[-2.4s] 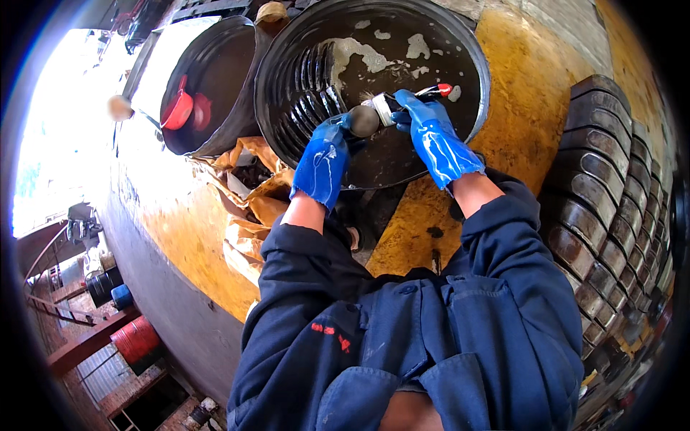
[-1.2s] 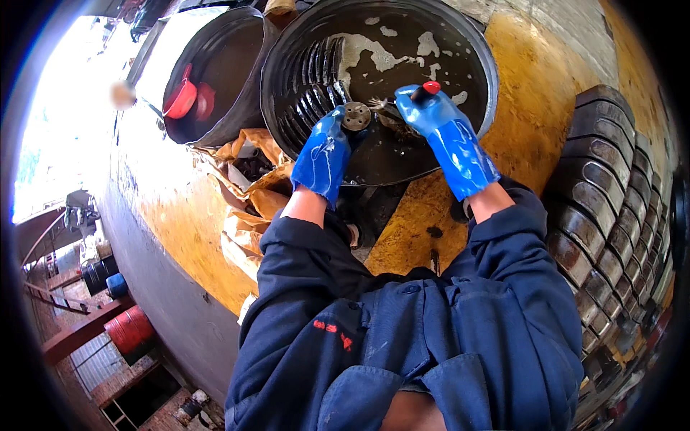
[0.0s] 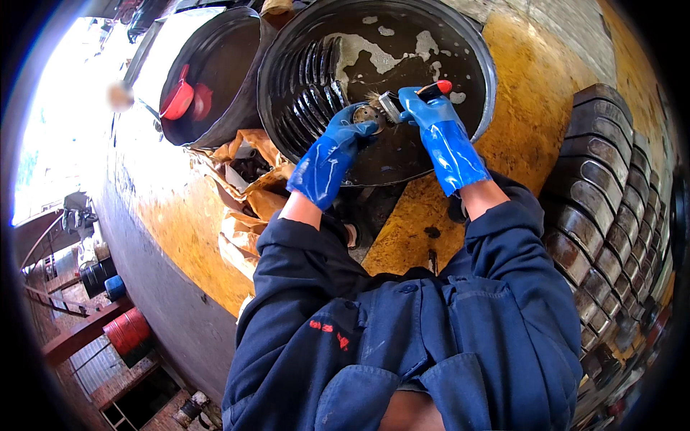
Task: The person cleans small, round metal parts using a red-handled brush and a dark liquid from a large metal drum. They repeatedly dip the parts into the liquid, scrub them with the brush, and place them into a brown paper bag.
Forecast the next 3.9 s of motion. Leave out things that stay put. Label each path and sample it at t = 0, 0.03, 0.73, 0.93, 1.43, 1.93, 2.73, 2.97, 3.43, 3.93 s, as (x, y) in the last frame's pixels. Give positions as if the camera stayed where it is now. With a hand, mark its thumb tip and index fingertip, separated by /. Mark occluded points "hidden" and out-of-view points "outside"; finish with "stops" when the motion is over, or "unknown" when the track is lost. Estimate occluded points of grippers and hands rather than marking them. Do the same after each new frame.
red-tipped brush: (410, 98) (411, 98) (395, 102) (385, 107) (404, 98) (414, 138) (422, 133) (421, 133) (424, 134) (436, 121)
round perforated metal disc: (367, 119) (367, 118) (368, 132) (364, 129) (362, 126) (359, 99) (333, 86) (328, 87) (334, 87) (310, 74)
left hand: (375, 121)/(374, 106) (376, 124)/(373, 106) (369, 133)/(370, 118) (367, 132)/(369, 119) (367, 132)/(363, 111) (363, 101)/(358, 88) (325, 91)/(326, 76) (320, 92)/(321, 78) (324, 91)/(325, 78) (303, 86)/(299, 74)
right hand: (404, 93)/(403, 100) (404, 93)/(402, 100) (389, 102)/(388, 98) (378, 109)/(376, 102) (398, 98)/(402, 101) (411, 137)/(411, 129) (414, 133)/(417, 126) (413, 132)/(416, 127) (414, 132)/(417, 127) (422, 125)/(421, 121)

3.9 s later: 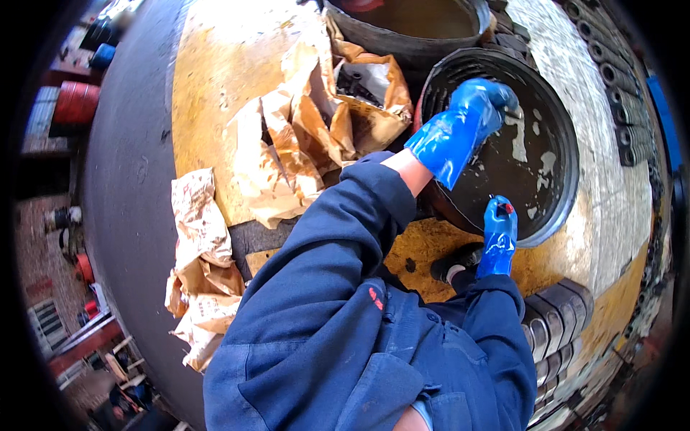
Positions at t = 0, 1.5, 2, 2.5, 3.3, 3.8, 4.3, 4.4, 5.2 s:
red-tipped brush: (502, 208) (499, 201) (492, 201) (488, 200) (487, 198) (486, 195) (515, 171) (520, 175) (516, 170)
round perforated metal disc: hidden hidden hidden hidden hidden hidden (472, 153) (484, 153) (489, 150)
left hand: (496, 108)/(507, 103) (272, 136)/(275, 133) (469, 186)/(477, 167) (444, 199)/(468, 190) (445, 182)/(450, 180) (449, 183)/(449, 180) (482, 159)/(488, 155) (484, 157)/(487, 153) (490, 143)/(492, 152)
right hand: (493, 200)/(494, 198) (492, 194)/(491, 199) (491, 195)/(493, 198) (488, 197)/(492, 201) (487, 195)/(488, 199) (486, 194)/(487, 199) (516, 170)/(510, 173) (518, 171)/(511, 175) (512, 165)/(511, 160)

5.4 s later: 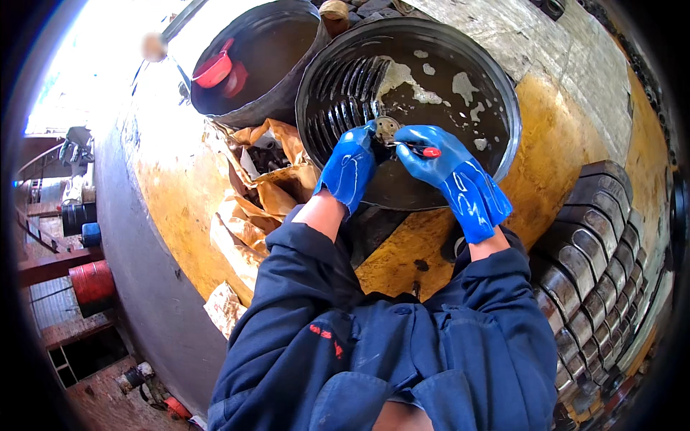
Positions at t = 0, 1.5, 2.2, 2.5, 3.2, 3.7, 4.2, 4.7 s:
red-tipped brush: (411, 147) (438, 126) (410, 145) (430, 125) (423, 133) (435, 126) (433, 126) (415, 136)
round perforated metal disc: (386, 130) (386, 133) (375, 137) (375, 138) (378, 141) (383, 146) (384, 138) (374, 141)
left hand: (386, 139)/(386, 129) (380, 120)/(387, 115) (364, 104)/(386, 114) (370, 111)/(387, 118) (374, 113)/(390, 119) (380, 115)/(395, 122) stops
right hand: (404, 144)/(403, 136) (431, 117)/(431, 126) (407, 143)/(403, 136) (425, 125)/(422, 125) (415, 134)/(413, 130) (425, 124)/(424, 127) (415, 125)/(415, 119) (394, 137)/(386, 129)

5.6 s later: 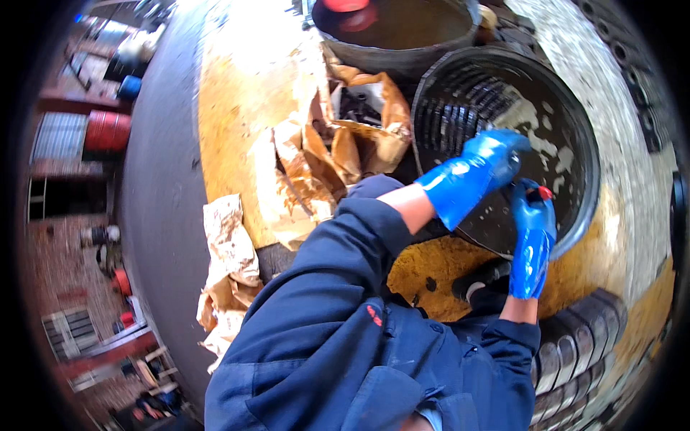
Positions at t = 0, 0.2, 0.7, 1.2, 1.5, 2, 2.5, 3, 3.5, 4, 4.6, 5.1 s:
red-tipped brush: (534, 193) (541, 187) (541, 183) (522, 172) (519, 171) (517, 181) (537, 178) (551, 188) (547, 182) (546, 179) (556, 184) (553, 179)
left hand: (515, 158)/(526, 146) (524, 180)/(535, 162) (523, 185)/(534, 162) (499, 123)/(505, 105) (319, 122)/(320, 112) (266, 171)/(268, 166) (359, 83)/(371, 81) (469, 215)/(487, 190) (461, 212)/(480, 200) (451, 210)/(462, 200) (468, 209)/(485, 194) (467, 209)/(480, 197)
right hand: (521, 188)/(519, 187) (527, 182)/(524, 178) (537, 173)/(526, 168) (511, 172)/(514, 167) (511, 170)/(515, 164) (511, 179)/(514, 173) (529, 172)/(527, 178) (554, 183)/(546, 190) (553, 179)/(543, 186) (553, 177)/(541, 184) (554, 182)/(550, 183) (552, 182)/(548, 181)

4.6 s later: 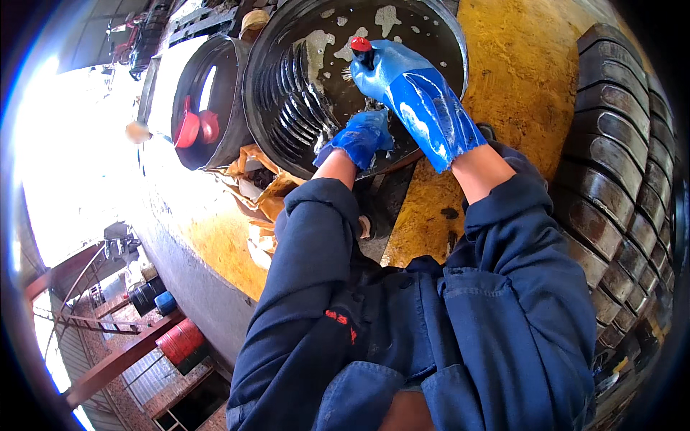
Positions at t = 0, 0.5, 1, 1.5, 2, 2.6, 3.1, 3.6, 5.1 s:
red-tipped brush: (360, 57) (352, 60) (355, 56) (356, 63) (329, 91) (357, 77) (325, 113) (359, 98) (357, 85)
round perforated metal disc: hidden hidden hidden hidden (323, 123) (338, 114) (333, 119) (340, 108) (336, 109)
left hand: (387, 142)/(386, 116) (385, 144)/(384, 124) (384, 146)/(384, 127) (365, 132)/(363, 121) (327, 119)/(326, 109) (337, 110)/(340, 103) (318, 102)/(336, 98) (325, 107)/(330, 103) (318, 85)/(338, 82)
right hand: (350, 62)/(361, 62) (349, 65)/(357, 64) (353, 61)/(358, 62) (356, 72)/(359, 69) (321, 101)/(328, 95) (348, 81)/(360, 85) (323, 117)/(328, 113) (359, 100)/(363, 94) (342, 82)/(344, 85)

